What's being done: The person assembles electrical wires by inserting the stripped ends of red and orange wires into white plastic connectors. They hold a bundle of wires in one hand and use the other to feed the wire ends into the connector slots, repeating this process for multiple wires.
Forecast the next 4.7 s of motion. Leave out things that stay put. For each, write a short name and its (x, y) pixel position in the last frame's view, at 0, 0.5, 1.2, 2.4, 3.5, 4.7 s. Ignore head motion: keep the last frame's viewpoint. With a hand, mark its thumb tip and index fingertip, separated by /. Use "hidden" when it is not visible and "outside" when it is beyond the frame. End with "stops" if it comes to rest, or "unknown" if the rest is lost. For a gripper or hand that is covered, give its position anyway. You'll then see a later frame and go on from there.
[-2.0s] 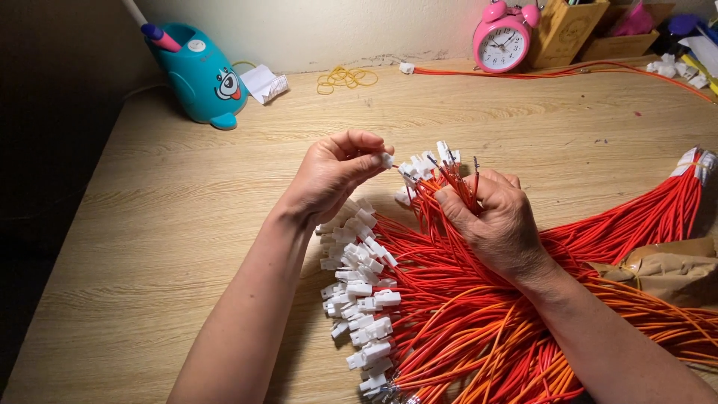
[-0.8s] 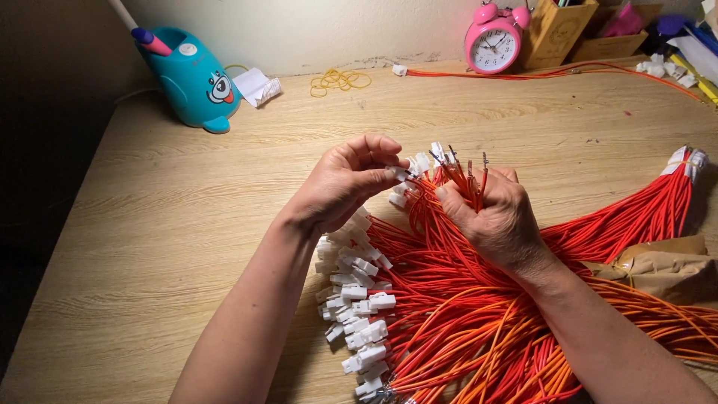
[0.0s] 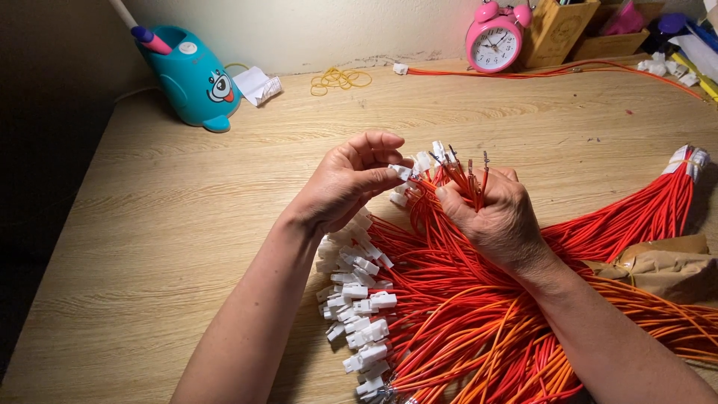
white connector with red wire: hidden hidden hidden hidden (378, 182) (396, 172)
left hand: (404, 172)/(403, 140) (408, 176)/(407, 143) (411, 169)/(414, 150) (368, 176)/(364, 155) (385, 188)/(387, 176) (389, 170)/(393, 152)
right hand: (442, 188)/(450, 201) (441, 188)/(451, 200) (444, 180)/(446, 173) (440, 192)/(448, 204) (437, 195)/(450, 207) (437, 190)/(448, 201)

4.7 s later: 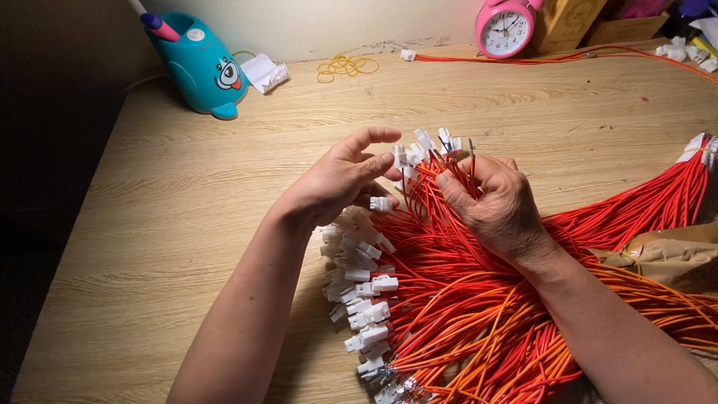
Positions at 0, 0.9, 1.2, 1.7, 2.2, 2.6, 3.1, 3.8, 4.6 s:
bundle of red and orange wires: (440, 203) (455, 203) (444, 205) (439, 203) (440, 205) stops
white connector with red wire: (399, 158) (412, 172) (402, 165) (398, 170) (397, 170) (398, 169) (407, 168) (412, 169) (415, 167)
left hand: (392, 156)/(396, 138) (400, 163)/(403, 155) (404, 158)/(399, 164) (394, 167)/(393, 160) (397, 174)/(395, 160) (397, 172)/(397, 160) (405, 173)/(406, 160) (408, 168)/(410, 158) (422, 170)/(422, 158)
right hand: (440, 176)/(451, 187) (453, 168)/(460, 180) (447, 180)/(456, 194) stops

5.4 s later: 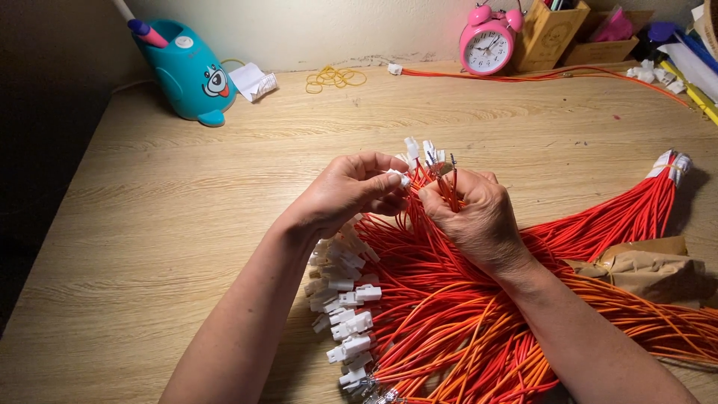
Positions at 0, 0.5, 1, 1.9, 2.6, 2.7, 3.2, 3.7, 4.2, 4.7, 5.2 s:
white connector with red wire: (398, 177) (401, 178) (400, 179) (403, 179) (406, 184) (406, 182) (410, 187) (399, 167) hidden hidden hidden
left hand: (402, 179)/(406, 169) (406, 181)/(411, 169) (396, 177)/(405, 167) (402, 178)/(406, 168) (405, 185)/(409, 173) (404, 183)/(408, 171) (412, 190)/(415, 176) (395, 171)/(396, 159) (411, 169)/(412, 162) (394, 174)/(395, 162) (363, 204)/(361, 197)
right hand: (425, 194)/(429, 199) (423, 194)/(428, 201) (425, 194)/(432, 201) (429, 192)/(438, 206) (429, 190)/(432, 198) (428, 190)/(435, 202) (426, 190)/(432, 197) (431, 182)/(433, 166) (432, 178)/(430, 175) (419, 190)/(426, 192) (417, 196)/(424, 200)

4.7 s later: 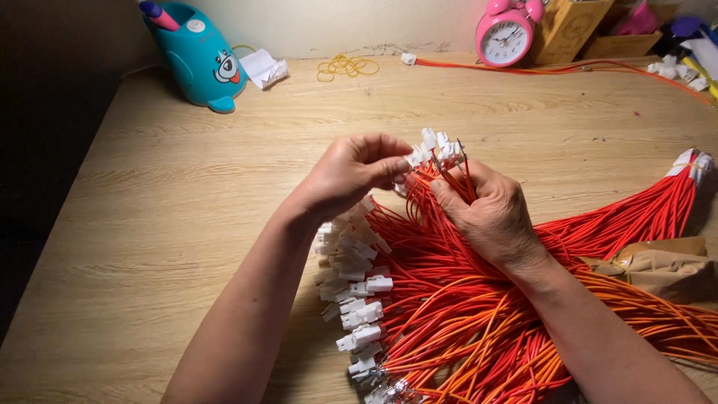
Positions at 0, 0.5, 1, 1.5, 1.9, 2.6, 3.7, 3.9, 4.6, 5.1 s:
white connector with red wire: hidden hidden (363, 198) (374, 176) (387, 164) (396, 161) (410, 177) (409, 175) (415, 172) (419, 179)
left hand: (410, 165)/(411, 153) (376, 195)/(375, 188) (352, 196)/(366, 202) (374, 175)/(380, 167) (385, 167)/(398, 163) (398, 162)/(405, 153) (410, 178)/(420, 169) (410, 175)/(419, 167) (414, 173)/(424, 161) (416, 182)/(426, 169)
right hand: (435, 182)/(442, 184) (433, 188)/(440, 192) (434, 186)/(441, 191) (437, 185)/(440, 189) (434, 185)/(439, 189) (437, 183)/(445, 188) (439, 193)/(450, 198) (437, 194)/(447, 198) (442, 190)/(446, 187) (443, 185)/(447, 180)

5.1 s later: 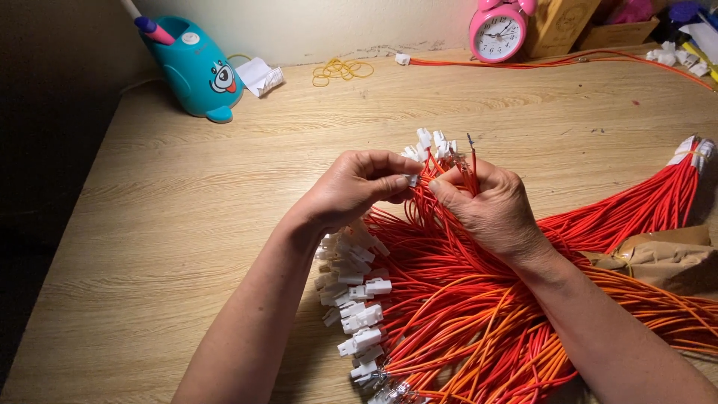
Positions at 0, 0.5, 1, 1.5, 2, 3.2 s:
white connector with red wire: (412, 180) (411, 176) (413, 180) (423, 158) (428, 149) hidden
left hand: (409, 182)/(419, 169) (413, 179)/(415, 165) (412, 182)/(415, 170) (419, 169)/(420, 158) (427, 151)/(426, 136) (354, 188)/(351, 194)
right hand: (436, 184)/(439, 179) (437, 182)/(437, 180) (433, 188)/(433, 183) (444, 163)/(442, 159) (441, 171)/(438, 168) (432, 185)/(449, 198)

